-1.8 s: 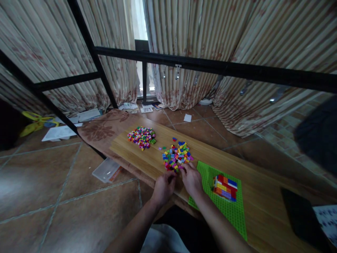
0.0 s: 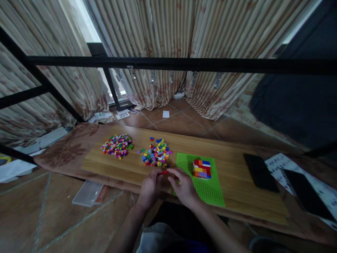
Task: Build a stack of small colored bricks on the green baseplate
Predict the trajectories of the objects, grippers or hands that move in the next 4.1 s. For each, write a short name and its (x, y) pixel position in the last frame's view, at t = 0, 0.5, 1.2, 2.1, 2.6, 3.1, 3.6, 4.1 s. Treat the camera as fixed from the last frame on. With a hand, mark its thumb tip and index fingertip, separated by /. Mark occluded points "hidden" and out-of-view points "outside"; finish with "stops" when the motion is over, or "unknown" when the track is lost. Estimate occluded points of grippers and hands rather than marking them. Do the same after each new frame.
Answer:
long red brick: (165, 172) (201, 185) (162, 173) (149, 167) stops
white brick: hidden hidden hidden (160, 160) (172, 168) (217, 177) (215, 172) (208, 169)
left hand: (161, 176)/(164, 175) (196, 181)/(198, 187) (160, 176)/(163, 174) (146, 169)/(149, 166) (145, 171)/(147, 165) (158, 172)/(158, 166) (189, 173)/(192, 168) (199, 165)/(199, 159)
right hand: (171, 177)/(166, 171) (206, 188)/(201, 185) (185, 177)/(181, 175) (161, 160)/(161, 161) (173, 169)/(172, 171) (223, 180)/(219, 176) (220, 174)/(214, 172) (213, 170)/(208, 170)

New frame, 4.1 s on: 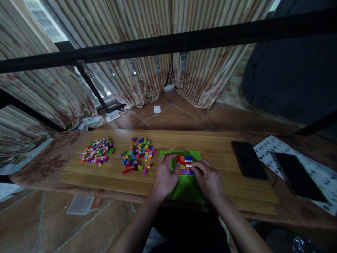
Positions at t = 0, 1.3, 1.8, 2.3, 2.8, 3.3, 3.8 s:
pink brick: hidden hidden hidden hidden hidden (154, 165) (191, 178)
left hand: (178, 163)/(178, 156) (186, 165)/(183, 154) (163, 166)/(163, 161) (132, 176)/(134, 173) (131, 177)/(134, 172) (131, 175)/(134, 171) (162, 183)/(164, 179)
right hand: (193, 167)/(189, 167) (191, 163)/(192, 163) (206, 167)/(205, 167) (155, 194)/(151, 194) (154, 154)/(151, 151) (154, 165)/(152, 165) (192, 181)/(190, 178)

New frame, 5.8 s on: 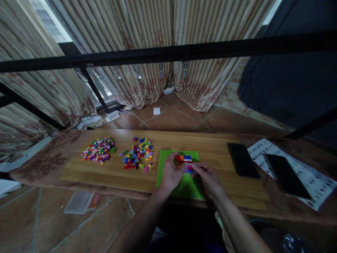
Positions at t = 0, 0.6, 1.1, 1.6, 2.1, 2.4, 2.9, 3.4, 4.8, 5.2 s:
pink brick: (146, 169) (146, 169) (146, 169) (143, 172) (184, 183) (195, 173) (194, 170) (171, 183) hidden hidden
left hand: (185, 162)/(178, 152) (143, 174)/(143, 168) (139, 178)/(141, 168) (139, 178)/(141, 168) (144, 176)/(145, 171) (160, 177)/(162, 171) (167, 177)/(169, 171) (170, 182)/(172, 179) (139, 170)/(142, 165) (137, 170)/(139, 166)
right hand: (193, 164)/(194, 165) (170, 189)/(167, 188) (151, 169)/(146, 166) (144, 172)/(141, 174) (186, 186)/(181, 183) (198, 176)/(196, 174) (197, 174)/(195, 172) (173, 186)/(170, 184) (149, 162)/(150, 159) (147, 160)/(146, 158)

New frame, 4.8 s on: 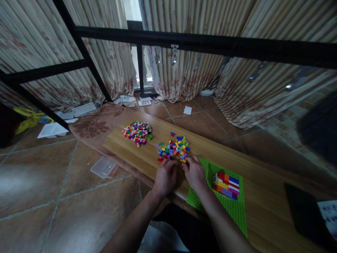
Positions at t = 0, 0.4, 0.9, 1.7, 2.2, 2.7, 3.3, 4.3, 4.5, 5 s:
small yellow brick: hidden hidden hidden (237, 204) (244, 216) (242, 196) (241, 196) (237, 196) (237, 196) (240, 196)
left hand: (175, 168)/(180, 164) (176, 168)/(179, 164) (180, 165)/(177, 160) (240, 205)/(230, 206) (248, 214)/(241, 219) (235, 190)/(232, 188) (239, 191)/(233, 179) (237, 191)/(233, 179) stops
right hand: (185, 163)/(184, 160) (184, 161)/(182, 157) (186, 159)/(183, 158) (238, 207)/(234, 205) (249, 223)/(242, 216) (246, 202)/(240, 195) (244, 201)/(237, 191) (244, 199)/(237, 194) (244, 199)/(237, 196) (246, 196)/(240, 203)

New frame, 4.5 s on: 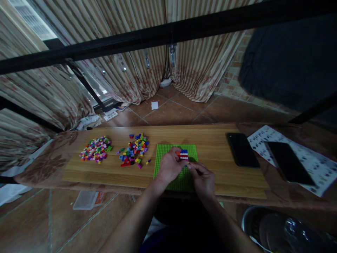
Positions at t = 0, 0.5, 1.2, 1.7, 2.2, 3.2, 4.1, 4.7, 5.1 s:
small orange brick: hidden hidden hidden hidden (179, 184) (183, 177) hidden hidden hidden
left hand: (185, 161)/(182, 153) (185, 162)/(182, 154) (184, 161)/(182, 153) (169, 165)/(173, 166) (178, 176)/(184, 179) (184, 178)/(184, 178) (184, 162)/(174, 149) (185, 161)/(177, 148) (186, 161)/(178, 147)
right hand: (189, 166)/(187, 165) (189, 162)/(190, 170) (187, 162)/(187, 165) (193, 171)/(190, 170) (182, 186)/(180, 185) (184, 183)/(182, 177) (188, 168)/(185, 160) (189, 169)/(191, 159) (187, 169)/(186, 161)

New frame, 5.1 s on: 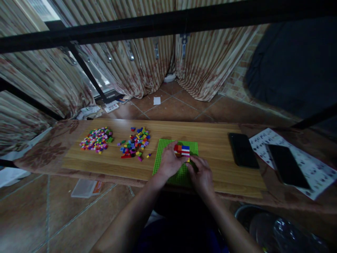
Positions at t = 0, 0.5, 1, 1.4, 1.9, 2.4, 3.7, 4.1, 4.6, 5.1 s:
right hand: (187, 164)/(187, 157) (188, 166)/(189, 157) (183, 183)/(191, 166) (184, 179)/(190, 163) (179, 180)/(182, 168) (140, 162)/(141, 159) (167, 178)/(163, 175) (154, 163)/(150, 161) (143, 148)/(141, 148) (143, 145)/(143, 147)

